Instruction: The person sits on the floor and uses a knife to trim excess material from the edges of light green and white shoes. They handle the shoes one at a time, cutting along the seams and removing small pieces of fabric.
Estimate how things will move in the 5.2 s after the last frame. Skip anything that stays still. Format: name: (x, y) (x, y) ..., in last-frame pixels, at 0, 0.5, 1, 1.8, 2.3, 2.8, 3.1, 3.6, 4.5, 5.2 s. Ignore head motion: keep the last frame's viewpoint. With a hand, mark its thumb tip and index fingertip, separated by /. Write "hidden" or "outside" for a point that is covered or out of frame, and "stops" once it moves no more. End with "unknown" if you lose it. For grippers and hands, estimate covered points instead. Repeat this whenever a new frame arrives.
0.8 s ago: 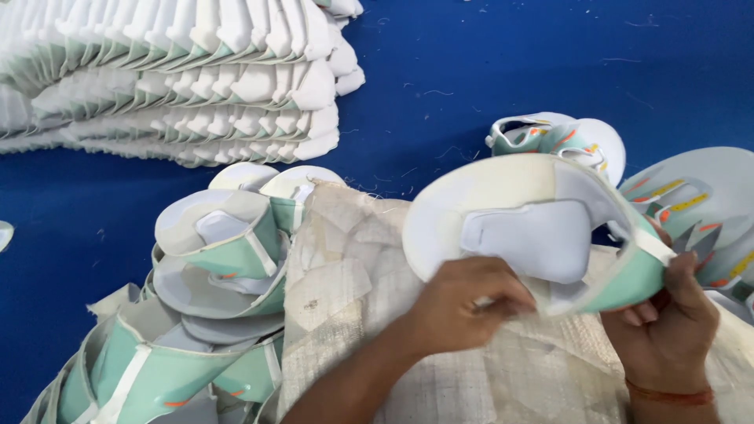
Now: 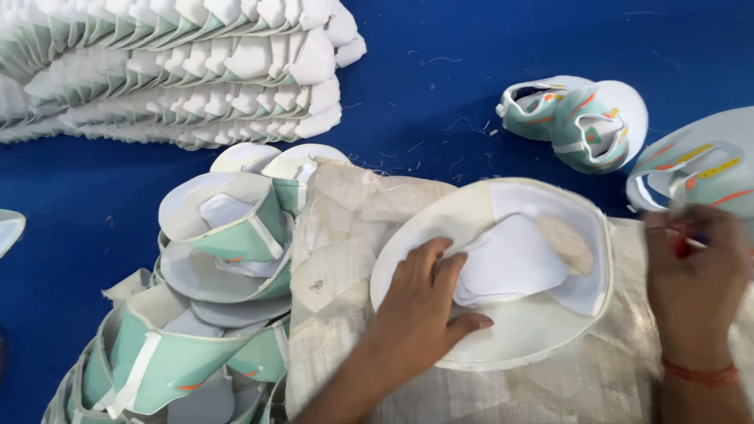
light green and white shoe upper: (495, 273) (495, 276) (494, 272) (510, 265) (522, 256) (521, 243) (536, 241) (536, 298) (421, 286) (426, 301)
red-handled thread snips: (681, 239) (516, 282) (498, 298) (501, 282) (656, 254) (635, 238) (690, 232) (692, 243) (555, 272) (550, 277)
left hand: (487, 330)/(472, 265) (466, 289)/(455, 285) (446, 275)/(455, 273) (325, 220)/(328, 224) (456, 273)/(465, 257) (494, 367)/(503, 351) (384, 249)/(394, 248) (494, 217)/(508, 170) (424, 252)/(436, 226) (430, 280)/(438, 263)
right hand: (652, 230)/(660, 228) (497, 301)/(526, 271) (491, 314)/(519, 302) (492, 294)/(515, 285) (578, 254)/(651, 244) (595, 240)/(618, 227) (635, 230)/(649, 226) (646, 242)/(634, 240) (549, 283)/(555, 281) (537, 285)/(549, 283)

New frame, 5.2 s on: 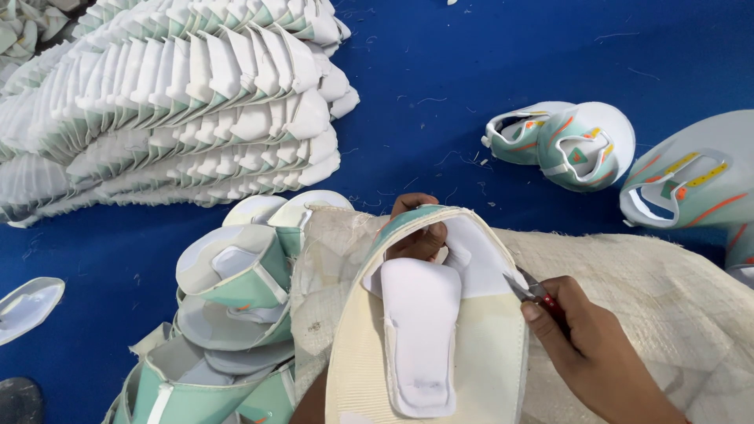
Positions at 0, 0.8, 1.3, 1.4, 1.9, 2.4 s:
light green and white shoe upper: (429, 327) (427, 330) (435, 328) (549, 323) (479, 234) (464, 256)
red-handled thread snips: (536, 294) (544, 294) (618, 281) (662, 267) (573, 268) (552, 281)
left hand: (430, 305)/(439, 288) (480, 319)/(485, 307) (517, 309)/(518, 304) (514, 310)/(515, 307) (499, 289)/(501, 244) (422, 278)/(438, 241)
right hand: (522, 305)/(537, 300) (539, 305)/(543, 304) (596, 281)/(579, 280) (593, 283)/(608, 268) (559, 289)/(557, 290) (539, 288)/(545, 296)

